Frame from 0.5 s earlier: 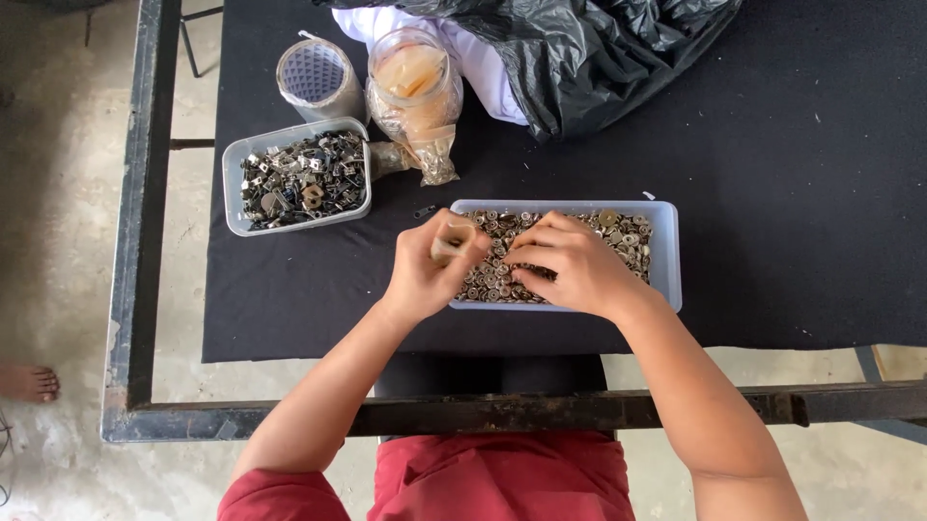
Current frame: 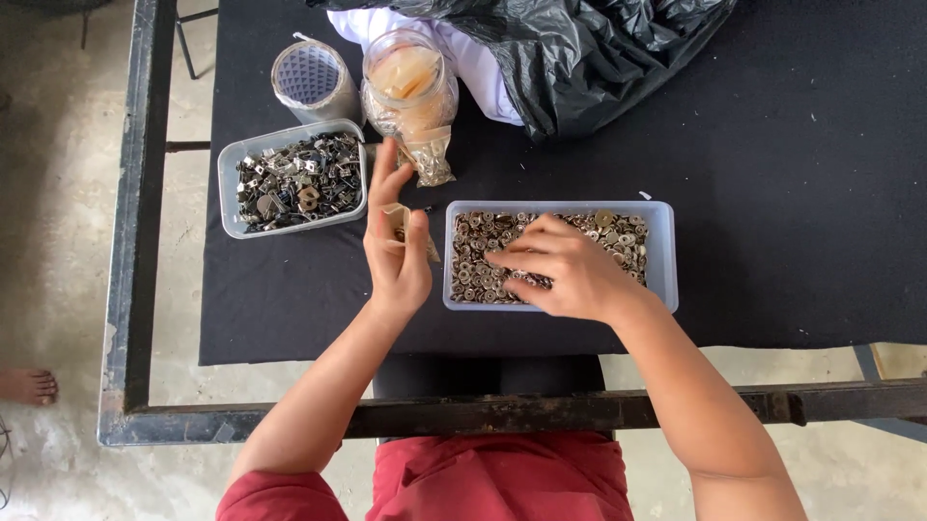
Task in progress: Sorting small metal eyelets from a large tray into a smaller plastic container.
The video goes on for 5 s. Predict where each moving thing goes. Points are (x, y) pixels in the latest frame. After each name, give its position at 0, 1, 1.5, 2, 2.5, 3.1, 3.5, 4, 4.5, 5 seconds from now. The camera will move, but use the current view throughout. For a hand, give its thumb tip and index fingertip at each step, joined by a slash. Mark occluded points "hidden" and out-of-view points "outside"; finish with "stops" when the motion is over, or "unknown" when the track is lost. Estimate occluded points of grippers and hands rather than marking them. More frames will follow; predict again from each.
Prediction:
small clear plastic bag: (404, 232) (463, 244) (475, 245) (474, 247) (487, 264) (489, 260) (487, 264) (501, 254) (502, 272) (476, 246)
left hand: (414, 214)/(423, 187) (484, 239)/(489, 259) (482, 253)/(486, 252) (477, 255)/(489, 248) (504, 265)/(508, 253) (501, 264)/(493, 261) (505, 260)/(508, 258) (506, 272)/(500, 252) (520, 280)/(518, 265) (494, 246)/(499, 234)
right hand: (504, 282)/(493, 268) (523, 248)/(513, 239) (518, 248)/(508, 243) (519, 243)/(506, 244) (516, 262)/(512, 248) (514, 259)/(512, 255) (517, 260)/(515, 259) (535, 249)/(530, 239) (514, 267)/(510, 268) (503, 270)/(515, 244)

